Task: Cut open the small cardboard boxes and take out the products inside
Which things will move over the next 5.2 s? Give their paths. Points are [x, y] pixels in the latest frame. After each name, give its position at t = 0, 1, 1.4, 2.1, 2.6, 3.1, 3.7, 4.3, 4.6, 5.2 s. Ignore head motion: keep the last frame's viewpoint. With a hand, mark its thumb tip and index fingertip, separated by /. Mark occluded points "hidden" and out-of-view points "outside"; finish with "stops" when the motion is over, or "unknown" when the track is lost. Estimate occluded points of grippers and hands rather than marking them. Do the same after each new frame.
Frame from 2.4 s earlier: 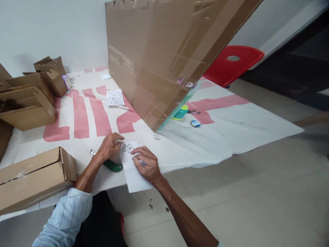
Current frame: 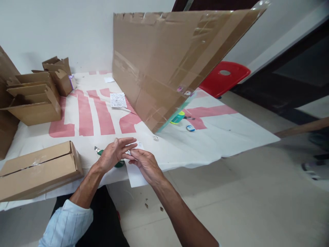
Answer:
small piece of clear tape: [130, 152] [131, 152] [130, 153] [130, 152] [133, 154] [149, 154] [138, 143] stops
left hand: [117, 139]/[134, 141] [132, 153]/[131, 154] [133, 156]/[132, 151] [135, 153]/[129, 156] [137, 155]/[134, 158] [144, 172]/[143, 161] [142, 185]/[142, 188] stops
right hand: [130, 150]/[130, 157] [132, 152]/[131, 150] [132, 152]/[130, 155] [128, 154]/[128, 159] [135, 153]/[133, 158] [149, 150]/[148, 154] [139, 143]/[138, 145] stops

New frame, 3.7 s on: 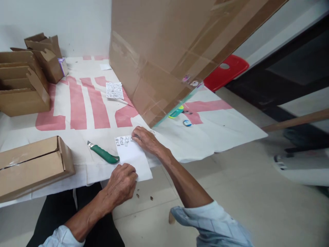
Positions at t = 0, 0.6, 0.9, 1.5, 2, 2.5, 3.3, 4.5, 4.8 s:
right hand: [133, 138]/[133, 140] [134, 137]/[134, 137] [134, 136]/[134, 139] [134, 137]/[133, 139] [135, 137]/[134, 139] [133, 137]/[132, 141] [129, 138]/[126, 141] [128, 138]/[125, 139] [122, 137]/[119, 138]

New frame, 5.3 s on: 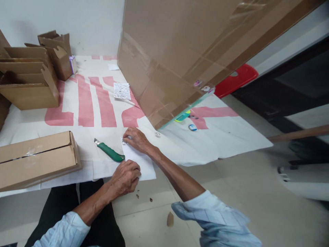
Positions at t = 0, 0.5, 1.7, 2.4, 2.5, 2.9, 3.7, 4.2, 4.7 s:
small brown cardboard box: [37, 160] [37, 160] [37, 160] [37, 160] [37, 160] [37, 160] [37, 160] [37, 160] [51, 163]
left hand: [137, 178]/[138, 180] [136, 178]/[137, 180] [136, 177]/[137, 180] [133, 179]/[138, 178] [133, 178]/[138, 177] [135, 176]/[138, 174] [138, 182]/[139, 179] [31, 212]/[17, 211] [24, 195]/[12, 153]
right hand: [123, 138]/[124, 140] [125, 137]/[125, 139] [128, 142]/[128, 142] [151, 146]/[148, 147] [149, 151]/[146, 152] [143, 149]/[137, 149] [149, 157]/[144, 156] [102, 167]/[100, 160] [74, 166]/[79, 148]

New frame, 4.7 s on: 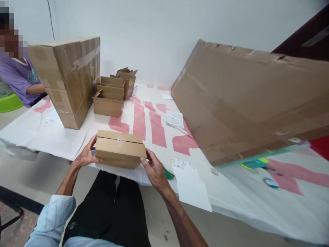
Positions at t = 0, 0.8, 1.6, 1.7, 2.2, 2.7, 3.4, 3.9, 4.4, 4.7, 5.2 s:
small brown cardboard box: [120, 149] [127, 150] [121, 154] [121, 154] [121, 154] [122, 154] [121, 153] [122, 152] [122, 149] stops
green utility knife: [168, 174] [168, 174] [158, 163] [158, 155] [146, 144] [125, 145] [120, 140] [162, 154] [156, 175] stops
left hand: [104, 160]/[99, 132] [120, 168]/[112, 140] [104, 165]/[98, 147] [103, 162]/[97, 147] [104, 157]/[99, 148] [104, 157]/[104, 144] [103, 155]/[103, 142] [104, 155]/[103, 136] [102, 154]/[100, 131] [101, 145]/[101, 131] [103, 143]/[101, 130]
right hand: [141, 157]/[141, 147] [159, 161]/[158, 158] [159, 167]/[159, 166] [162, 160]/[162, 159] [150, 151]/[150, 150] [136, 144]/[137, 146] [129, 138]/[136, 140] [165, 155]/[163, 152] [149, 150]/[146, 144] [133, 154]/[134, 146] [133, 152]/[133, 145]

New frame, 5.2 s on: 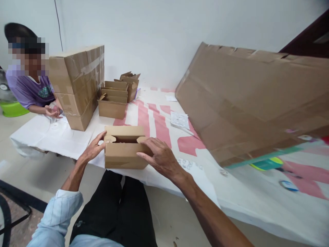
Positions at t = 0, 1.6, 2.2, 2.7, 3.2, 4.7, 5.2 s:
red snack packet: hidden [127, 154] [124, 154] [125, 155] [126, 149] [135, 108] [128, 116]
left hand: [109, 142]/[107, 131] [114, 163]/[108, 132] [115, 164]/[108, 132] [116, 165]/[109, 133] [116, 163]/[110, 132] [115, 103]/[120, 113] [115, 109]/[113, 116]
right hand: [138, 151]/[138, 144] [143, 149]/[142, 141] [132, 152]/[132, 153] [132, 154]/[133, 155] [135, 150]/[135, 152] [151, 111]/[143, 110] [135, 115]/[136, 117]

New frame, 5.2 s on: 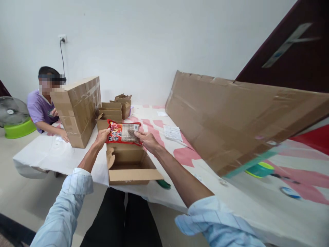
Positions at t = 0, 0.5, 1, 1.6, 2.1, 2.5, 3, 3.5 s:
red snack packet: [125, 133] [124, 125] [139, 103] [137, 113] [126, 122] [116, 125] [110, 133] hidden
left hand: [113, 127]/[112, 133] [111, 118]/[110, 126] [106, 98]/[105, 112] [119, 115]/[117, 112] [115, 124]/[113, 117] [110, 128]/[108, 122] [105, 136]/[102, 133] unknown
right hand: [131, 132]/[132, 133] [134, 126]/[135, 127] [157, 108]/[153, 102] [146, 119]/[147, 116] [136, 126]/[136, 125] [135, 130]/[141, 137] [149, 150]/[147, 151] [164, 169]/[150, 157]

